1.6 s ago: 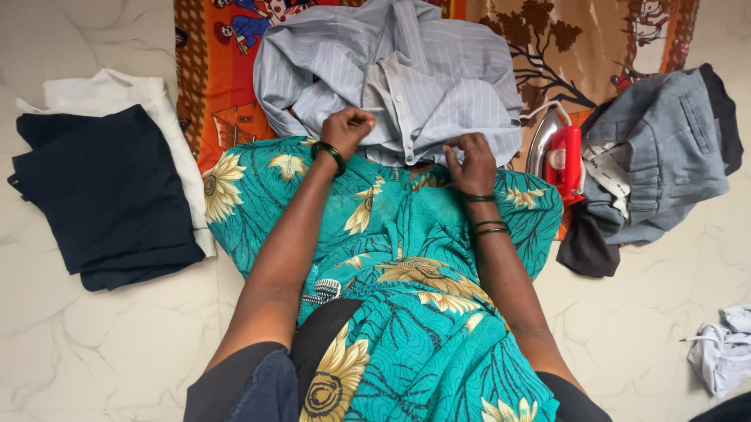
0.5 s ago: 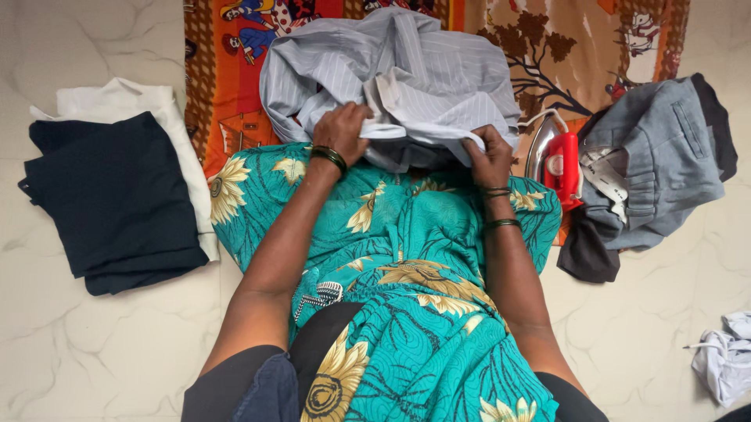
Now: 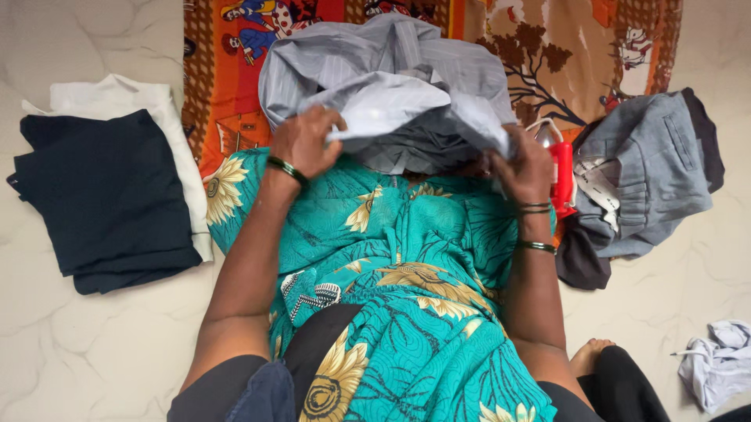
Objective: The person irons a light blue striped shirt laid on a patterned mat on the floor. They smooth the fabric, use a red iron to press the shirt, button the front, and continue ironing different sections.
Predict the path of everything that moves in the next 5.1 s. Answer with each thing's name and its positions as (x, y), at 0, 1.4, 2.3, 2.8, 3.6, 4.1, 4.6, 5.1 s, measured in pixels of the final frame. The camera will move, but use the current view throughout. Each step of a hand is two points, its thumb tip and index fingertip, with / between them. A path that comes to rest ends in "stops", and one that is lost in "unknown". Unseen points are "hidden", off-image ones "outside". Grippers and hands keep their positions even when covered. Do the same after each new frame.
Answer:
light blue striped shirt: (387, 91) (397, 79) (402, 88) (396, 87) (395, 89) stops
left hand: (337, 141)/(339, 126) (377, 147)/(378, 141) (399, 180)/(391, 172) (401, 172)/(388, 157) (406, 160)/(398, 156) (409, 158)/(400, 154) (411, 154)/(405, 157) (412, 157)/(404, 160)
right hand: (490, 152)/(507, 130) (456, 148)/(457, 151) (446, 149)/(446, 145) (444, 150)/(443, 145) (424, 153)/(426, 152) stops

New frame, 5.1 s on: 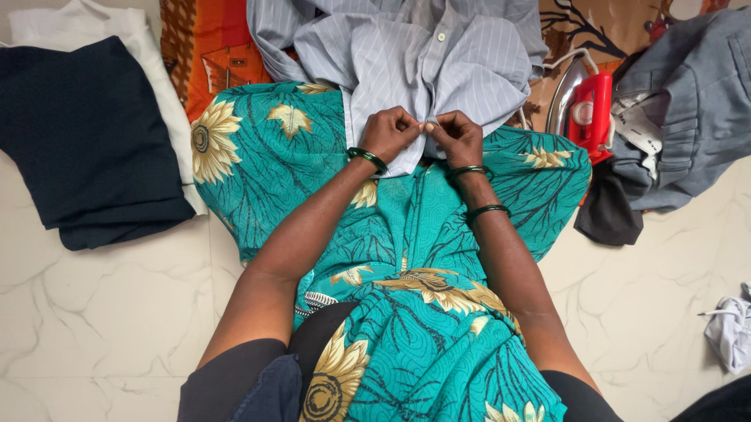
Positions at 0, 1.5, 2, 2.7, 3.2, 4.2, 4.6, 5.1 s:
light blue striped shirt: (402, 52) (404, 51) (402, 51) (401, 51) (398, 51) (398, 32) (396, 18) (428, 21)
left hand: (421, 126)/(412, 129) (417, 126)/(415, 129) (415, 128)/(413, 129) (418, 122)/(413, 123) (394, 91)/(394, 93) (410, 144)/(417, 127) (401, 82)/(385, 53) (301, 13)/(261, 21)
right hand: (430, 126)/(434, 124) (423, 135)/(427, 129) (418, 135)/(426, 130) (429, 123)/(429, 119) (444, 130)/(448, 123) (417, 149)/(415, 123) (453, 129)/(450, 116) (614, 128)/(631, 122)

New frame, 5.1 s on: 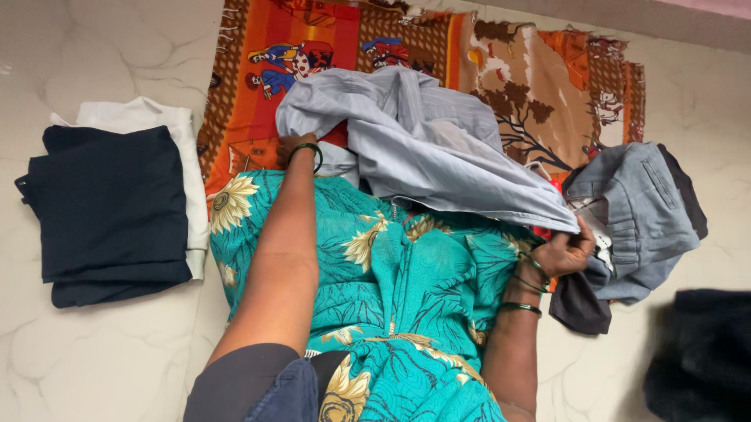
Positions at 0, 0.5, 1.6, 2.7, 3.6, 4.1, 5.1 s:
light blue striped shirt: (413, 141) (432, 141) (349, 165) (465, 59) (425, 81) (420, 75) (435, 66)
left hand: (317, 133)/(285, 137) (326, 127)/(298, 128) (155, 147)/(117, 121) unknown
right hand: (567, 222)/(579, 217) (595, 232)/(608, 233) (555, 161)/(590, 152) (629, 73)/(658, 44) (542, 177)/(537, 163) (534, 175)/(541, 159) (452, 159)/(475, 158)

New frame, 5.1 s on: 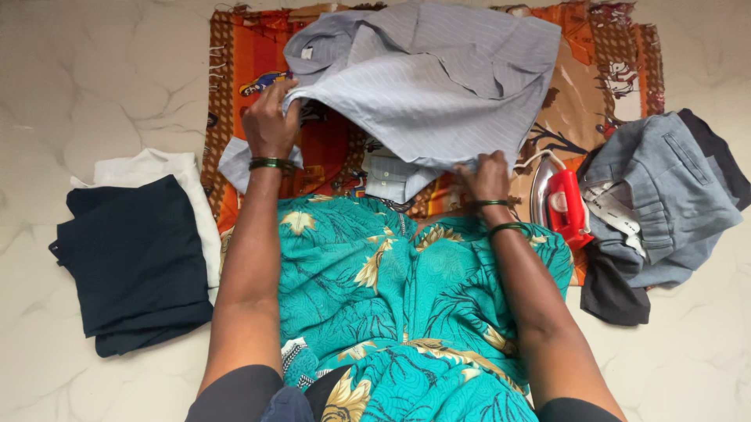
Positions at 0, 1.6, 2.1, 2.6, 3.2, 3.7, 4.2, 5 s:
light blue striped shirt: (422, 84) (382, 88) outside (411, 93) (414, 87) (416, 92) outside (411, 103)
left hand: (295, 101)/(291, 84) outside outside (293, 183)/(289, 170) (244, 157)/(240, 147) (225, 169)/(239, 169) unknown
right hand: (458, 169)/(480, 165) (588, 27)/(596, 8) (691, 2)/outside (544, 174)/(549, 168) (543, 183)/(547, 174) (540, 178)/(544, 178) outside (536, 200)/(536, 195)

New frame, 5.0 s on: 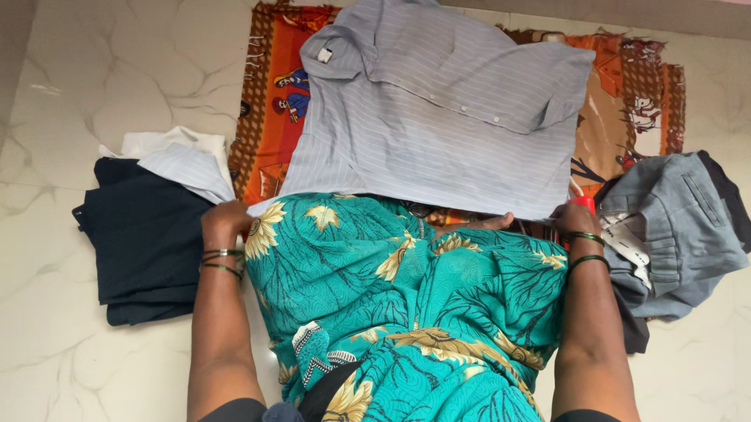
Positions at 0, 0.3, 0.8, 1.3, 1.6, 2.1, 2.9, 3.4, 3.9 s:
left hand: (259, 217)/(245, 218) (296, 136)/(283, 134) (311, 151)/(292, 145) (284, 145)/(273, 146) (350, 150)/(344, 134) (371, 192)/(386, 151) (389, 216)/(385, 156) (390, 217)/(386, 156) (384, 215)/(381, 156)
right hand: (552, 221)/(552, 216) (549, 231)/(546, 225) (541, 244)/(544, 243) (550, 218)/(552, 209) (553, 220)/(552, 214) (549, 193)/(548, 190) (526, 134)/(555, 140) (493, 145)/(517, 129) (535, 171)/(554, 170)

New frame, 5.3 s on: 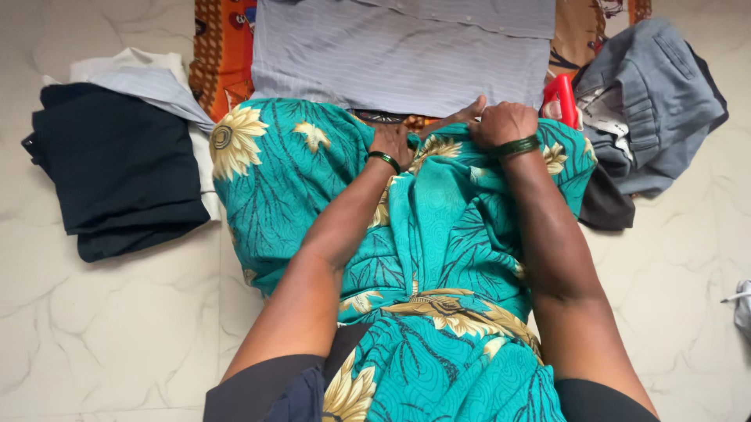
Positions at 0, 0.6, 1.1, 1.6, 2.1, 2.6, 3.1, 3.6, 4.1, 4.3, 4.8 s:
light blue striped shirt: (401, 41) (402, 38) (398, 29) (394, 15) (395, 14) (396, 25) (399, 30) (401, 31) (395, 23) (395, 40) (401, 72)
left hand: (408, 153)/(401, 130) (393, 181)/(392, 163) (258, 96)/(225, 87) (244, 93)/(234, 101) (244, 88)/(237, 98) (250, 97)/(218, 105) (239, 147)/(225, 121) (211, 151)/(211, 139) (199, 107)/(194, 98) (247, 30)/(240, 20) outside
right hand: (473, 123)/(489, 125) (488, 136)/(499, 135) (546, 134)/(567, 122) (493, 136)/(491, 126) (476, 136)/(474, 126) (470, 155)/(482, 147) (465, 132)/(469, 128) (467, 129)/(471, 124) (427, 95)/(427, 80) (381, 100)/(391, 72) (375, 116)/(387, 88)

